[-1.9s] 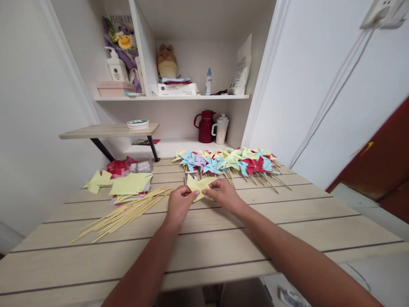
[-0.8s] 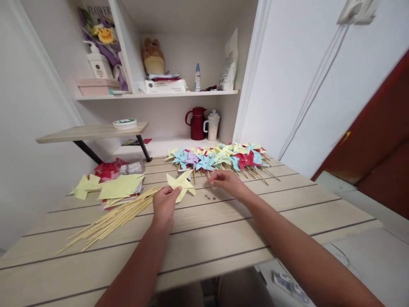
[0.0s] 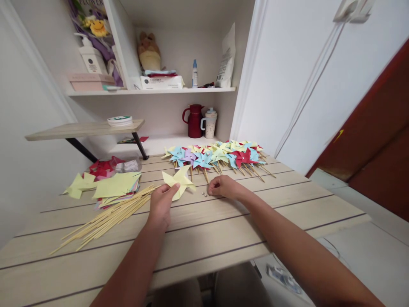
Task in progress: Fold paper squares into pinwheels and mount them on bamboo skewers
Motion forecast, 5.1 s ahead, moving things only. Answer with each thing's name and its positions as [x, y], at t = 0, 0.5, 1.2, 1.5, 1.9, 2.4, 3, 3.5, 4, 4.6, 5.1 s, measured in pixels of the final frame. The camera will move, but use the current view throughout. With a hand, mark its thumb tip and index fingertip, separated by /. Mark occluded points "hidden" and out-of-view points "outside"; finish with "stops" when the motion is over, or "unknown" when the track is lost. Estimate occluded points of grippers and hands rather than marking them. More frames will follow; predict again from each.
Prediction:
small metal thumbtack: hidden hidden hidden hidden hidden hidden hidden hidden hidden [209, 191] [211, 207]
right hand: [212, 194]/[211, 195] [210, 192]/[210, 194] [210, 191]/[210, 193] [214, 199]/[213, 201] [212, 199]/[212, 197] [211, 194]/[209, 195] [209, 196]/[208, 198] [208, 200]/[209, 198] [209, 190]/[207, 193] [211, 190]/[210, 192] [212, 207]/[212, 208]

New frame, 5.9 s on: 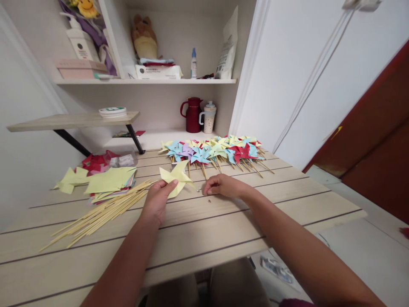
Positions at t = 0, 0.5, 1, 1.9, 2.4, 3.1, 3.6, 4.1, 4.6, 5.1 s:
yellow paper pinwheel: [175, 177] [177, 179] [177, 179] [178, 179] [178, 179] [178, 179] [179, 180] [173, 177] [182, 179] [184, 178]
small metal thumbtack: [210, 201] [211, 201] [210, 202] [209, 202] [211, 201] [211, 202] [207, 197] [190, 180] stops
right hand: [208, 195]/[206, 197] [212, 203]/[210, 201] [211, 203]/[210, 203] [210, 204]/[209, 202] [213, 202]/[210, 201] [213, 201]/[212, 202] [212, 196]/[210, 199] [190, 180]/[193, 182] [189, 184]/[191, 186] [190, 183]/[191, 185]

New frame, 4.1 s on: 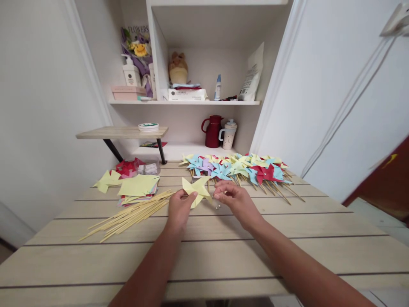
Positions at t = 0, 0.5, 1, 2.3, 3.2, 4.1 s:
yellow paper pinwheel: [196, 189] [205, 192] [208, 192] [209, 193] stops
left hand: [199, 193]/[196, 191] [205, 194]/[204, 194] [205, 195]/[205, 194] [212, 196]/[209, 191] stops

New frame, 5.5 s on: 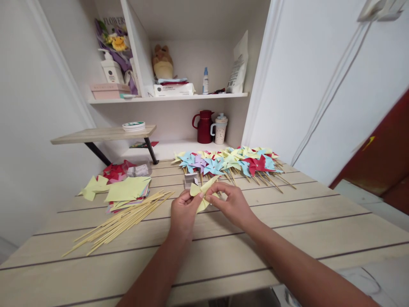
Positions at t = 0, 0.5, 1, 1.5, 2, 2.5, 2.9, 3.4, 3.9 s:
yellow paper pinwheel: [204, 193] [202, 192] [202, 192] [204, 193] [205, 192] [202, 187] [206, 186] [206, 188] [212, 204]
left hand: [205, 194]/[204, 190] [204, 192]/[202, 189] [203, 192]/[203, 190] [207, 194]/[206, 190] [203, 194]/[205, 189] [202, 189]/[199, 182] [204, 190]/[194, 177] [202, 193]/[200, 192] [200, 203]/[210, 201]
right hand: [208, 196]/[209, 200] [209, 194]/[210, 193] [208, 192]/[204, 177] [208, 192]/[205, 178] [208, 190]/[205, 180] [211, 188]/[211, 168] [208, 190]/[212, 189] [211, 192]/[213, 193] [218, 200]/[216, 193]

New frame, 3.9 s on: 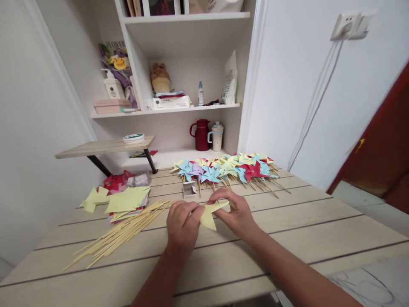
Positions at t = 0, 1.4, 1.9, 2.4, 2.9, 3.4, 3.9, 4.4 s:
yellow paper pinwheel: [208, 211] [218, 195] [215, 196] [215, 197] [215, 197] [219, 189] [218, 190] [218, 194]
bamboo skewer: hidden [134, 219] [139, 218] [145, 215] [150, 217] [179, 209] [189, 214] [182, 211]
left hand: [197, 211]/[206, 209] [156, 196]/[160, 195] [164, 208]/[164, 211] [167, 205]/[166, 206] [167, 207]/[168, 209] [196, 204]/[197, 207] [202, 209]/[207, 204] [196, 200]/[200, 197]
right hand: [214, 207]/[212, 201] [219, 194]/[222, 192] [217, 196]/[220, 193] [217, 196]/[220, 193] [218, 195]/[220, 192] [218, 187]/[219, 185] [219, 185]/[219, 183] [220, 193]/[223, 191]

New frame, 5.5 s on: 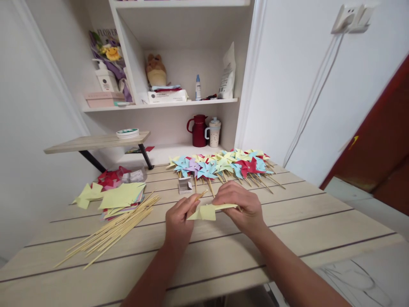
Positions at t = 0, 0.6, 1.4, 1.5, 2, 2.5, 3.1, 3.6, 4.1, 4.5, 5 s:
bamboo skewer: [184, 211] [188, 212] [192, 207] [192, 207] [192, 208] [198, 209] [200, 211] stops
left hand: [197, 203]/[202, 195] [198, 206]/[205, 199] [196, 197]/[205, 200] [196, 196]/[205, 200] [196, 196]/[204, 206] [204, 210]/[203, 216] [205, 216]/[208, 220] [204, 218]/[207, 221] [207, 214]/[207, 221] [207, 213]/[207, 221] [205, 214]/[204, 215]

